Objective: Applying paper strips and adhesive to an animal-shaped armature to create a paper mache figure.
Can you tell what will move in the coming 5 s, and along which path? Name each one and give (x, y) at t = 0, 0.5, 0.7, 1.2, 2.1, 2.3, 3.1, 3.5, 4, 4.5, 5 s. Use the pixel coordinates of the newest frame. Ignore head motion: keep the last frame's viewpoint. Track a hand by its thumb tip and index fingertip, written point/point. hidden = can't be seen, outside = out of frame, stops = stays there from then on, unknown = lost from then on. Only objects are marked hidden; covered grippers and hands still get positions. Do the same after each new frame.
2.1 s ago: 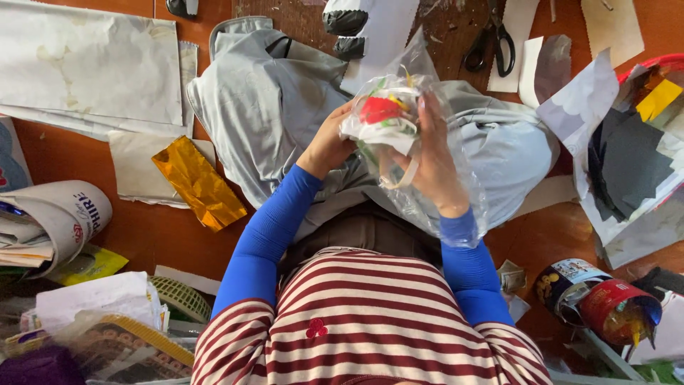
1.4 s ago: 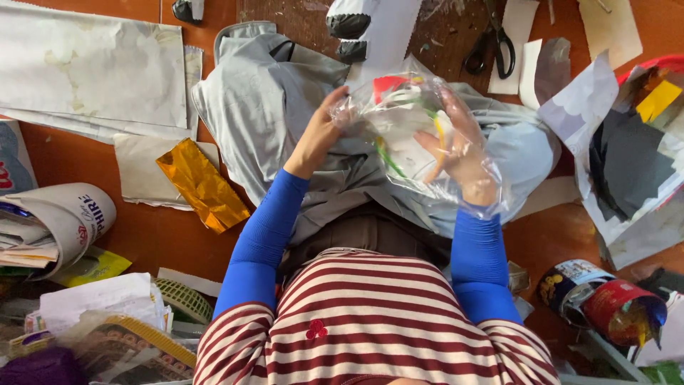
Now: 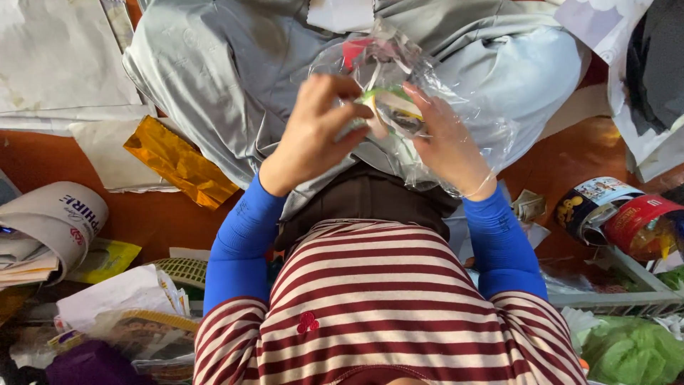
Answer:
clear plastic bag: (422, 112) (410, 119) (408, 125) (417, 128) (398, 130) (402, 133) (360, 125) (366, 115) (364, 114) (323, 107) (353, 57)
bunch of paper scraps: (383, 86) (383, 92) (380, 98) (383, 94) (367, 106) (366, 115) (361, 146) (353, 133) (335, 126) (341, 126) (365, 91)
left hand: (356, 121)/(364, 100) (366, 151)/(378, 136) (375, 181)/(379, 140) (376, 131)/(377, 124) (352, 153)/(351, 150) (359, 165)/(357, 159) (296, 89)/(292, 96) (302, 85)/(282, 59) (303, 112)/(307, 79) (261, 100)/(264, 72) (298, 93)/(300, 46)
right hand: (410, 137)/(404, 87) (412, 156)/(403, 123) (413, 158)/(399, 134) (414, 156)/(392, 137) (379, 134)/(367, 105) (366, 114)/(361, 66) (390, 160)/(383, 152) (390, 150)/(368, 135) (342, 130)/(338, 76) (384, 143)/(362, 137) (398, 105)/(368, 95)

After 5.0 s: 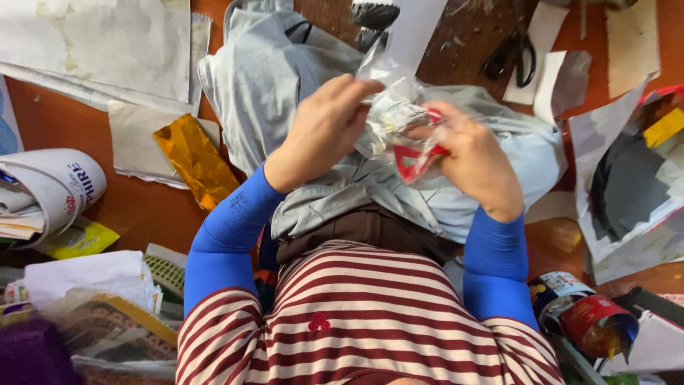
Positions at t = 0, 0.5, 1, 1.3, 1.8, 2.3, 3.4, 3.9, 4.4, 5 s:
clear plastic bag: (393, 112) (433, 81) (418, 75) (252, 19) (129, 178) (116, 197) stops
bunch of paper scraps: (408, 134) (480, 86) (554, 72) (665, 9) outside outside (533, 7) (458, 26) (481, 49) (487, 32)
left hand: (364, 118)/(382, 85) (384, 83)/(404, 58) (363, 81)/(372, 61) (183, 42)/(180, 25) (117, 208)/(104, 203) (124, 120)/(95, 100) (103, 109)/(113, 103) unknown
right hand: (430, 151)/(411, 137) (496, 89)/(488, 69) (576, 62)/(574, 47) outside outside outside (533, 39)/(559, 1) (452, 39)/(442, 3) (434, 48)/(444, 0) (526, 44)/(508, 27)

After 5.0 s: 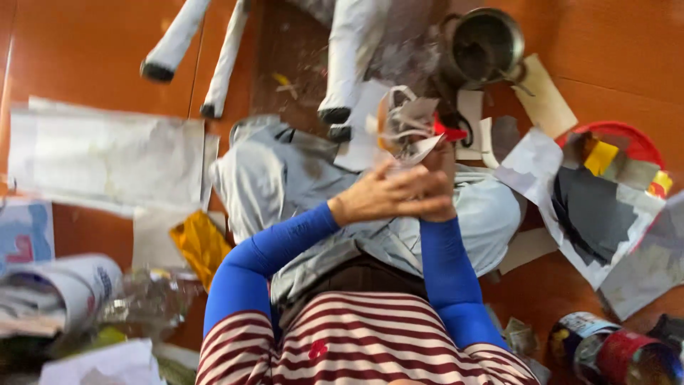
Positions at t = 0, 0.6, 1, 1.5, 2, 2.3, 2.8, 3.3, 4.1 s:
bunch of paper scraps: (411, 128) (438, 141) (427, 136) (397, 122) (386, 132) (366, 145) (263, 142) (245, 148) (325, 89)
paper mache animal figure: (342, 21) (342, 21) (342, 21) (342, 21) (342, 21) (342, 21) (342, 21) outside (301, 45)
left hand: (413, 203)/(446, 205) (420, 167)/(447, 152) (419, 159)/(427, 141) (407, 139)/(407, 125) (394, 147)/(395, 136) (375, 161)/(379, 135) (274, 143)/(265, 140) (254, 140)/(250, 138) (329, 112)/(311, 77)
right hand: (440, 131)/(425, 123) (414, 159)/(406, 159) (430, 148)/(416, 130) (468, 127)/(438, 120) (623, 257)/(617, 250) (594, 270)/(615, 274) (345, 104)/(321, 68) (282, 67)/(280, 36) (414, 166)/(423, 126)

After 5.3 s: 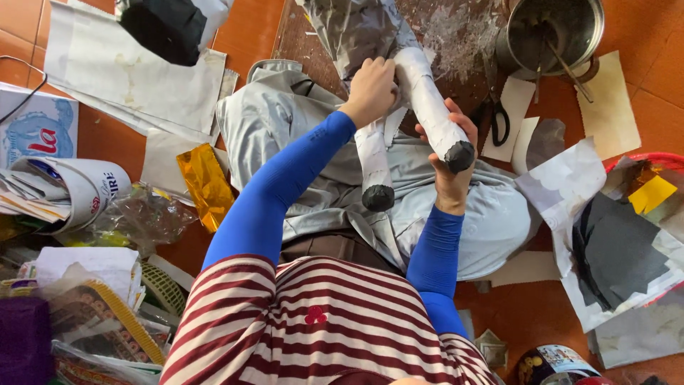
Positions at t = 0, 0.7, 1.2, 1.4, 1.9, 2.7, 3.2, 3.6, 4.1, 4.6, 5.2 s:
paper mache animal figure: (353, 27) (360, 28) (357, 23) (354, 19) outside outside outside outside outside (367, 12) (366, 19)
left hand: (392, 92)/(392, 76) (396, 111)/(396, 84) (387, 93)/(393, 78) (390, 86)/(394, 74) (384, 95)/(389, 82) (399, 84)/(397, 86) (394, 90)/(406, 61) (407, 70)/(401, 44) (392, 77)/(408, 46) (366, 60)/(373, 50) (393, 71)/(401, 62)
right hand: (432, 160)/(453, 115) (437, 156)/(459, 109) (434, 156)/(454, 110) (432, 157)/(452, 111) (430, 164)/(448, 119) (431, 161)/(452, 116) (431, 164)/(452, 119) (429, 166)/(449, 119) (432, 174)/(453, 129) (444, 166)/(468, 121) (445, 154)/(468, 107)

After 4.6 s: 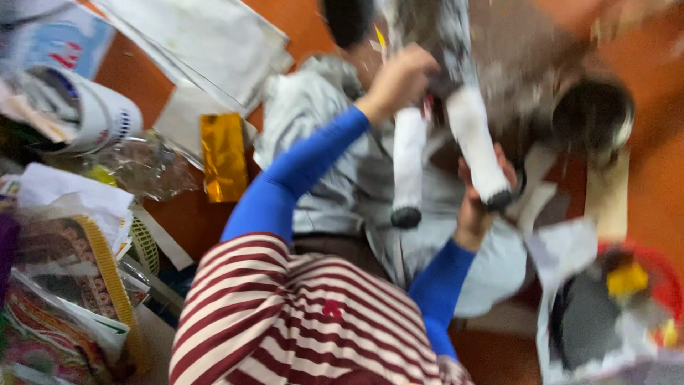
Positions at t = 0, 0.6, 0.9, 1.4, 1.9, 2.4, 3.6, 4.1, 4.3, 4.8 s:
paper mache animal figure: (430, 32) (424, 38) (420, 13) outside outside stops
white paper strip: (538, 205) (538, 205) (538, 205) (538, 205) (538, 205) (538, 205) (562, 223) (572, 226) (552, 195) (460, 148)
left hand: (423, 76)/(434, 69) (444, 94)/(455, 89) (436, 67)/(439, 56) (369, 129)/(369, 127) (370, 120)/(369, 121) (418, 182)/(416, 180) (444, 166)/(445, 163) (447, 162)/(448, 161) (459, 160)/(456, 174) (456, 159)/(461, 156)
right hand: (474, 196)/(505, 162) (481, 185)/(511, 149) (472, 189)/(504, 153) (433, 95)/(461, 53) (393, 113)/(425, 89) (361, 260)/(356, 236) (530, 222)/(532, 221) (571, 242)/(593, 245) (538, 207)/(537, 204) (566, 159)/(568, 159)

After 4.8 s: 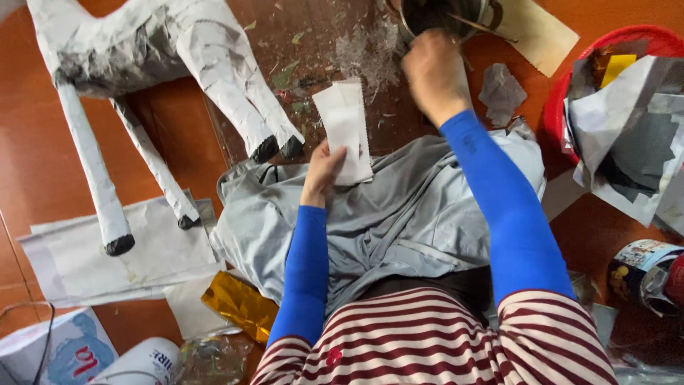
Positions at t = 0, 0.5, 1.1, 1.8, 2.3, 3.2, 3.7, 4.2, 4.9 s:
paper mache animal figure: (134, 48) (134, 48) (134, 48) (134, 48) (134, 48) (134, 48) (134, 48) (134, 48) (123, 12)
white paper strip: (344, 134) (333, 118) (342, 130) (338, 125) (333, 125) (339, 129) (336, 128) (323, 121) (303, 155)
wooden glue brush: hidden (415, 59) (299, 133) (333, 176) (304, 120) (320, 111) (355, 70) (353, 76) (353, 76)
left hand: (347, 148)/(350, 139) (343, 137)/(335, 121) (347, 144)/(349, 145) (341, 139)/(344, 141) (337, 142)/(343, 139) (341, 144)/(345, 144) (336, 142)/(345, 138) (334, 135)/(346, 132) (216, 74)/(151, 45)
right hand: (410, 64)/(411, 62) (442, 88)/(441, 70) (368, 144)/(356, 130) (396, 195)/(392, 187) (367, 144)/(355, 126) (386, 136)/(372, 121) (412, 87)/(402, 70) (354, 140)/(344, 138) (344, 142)/(341, 141)

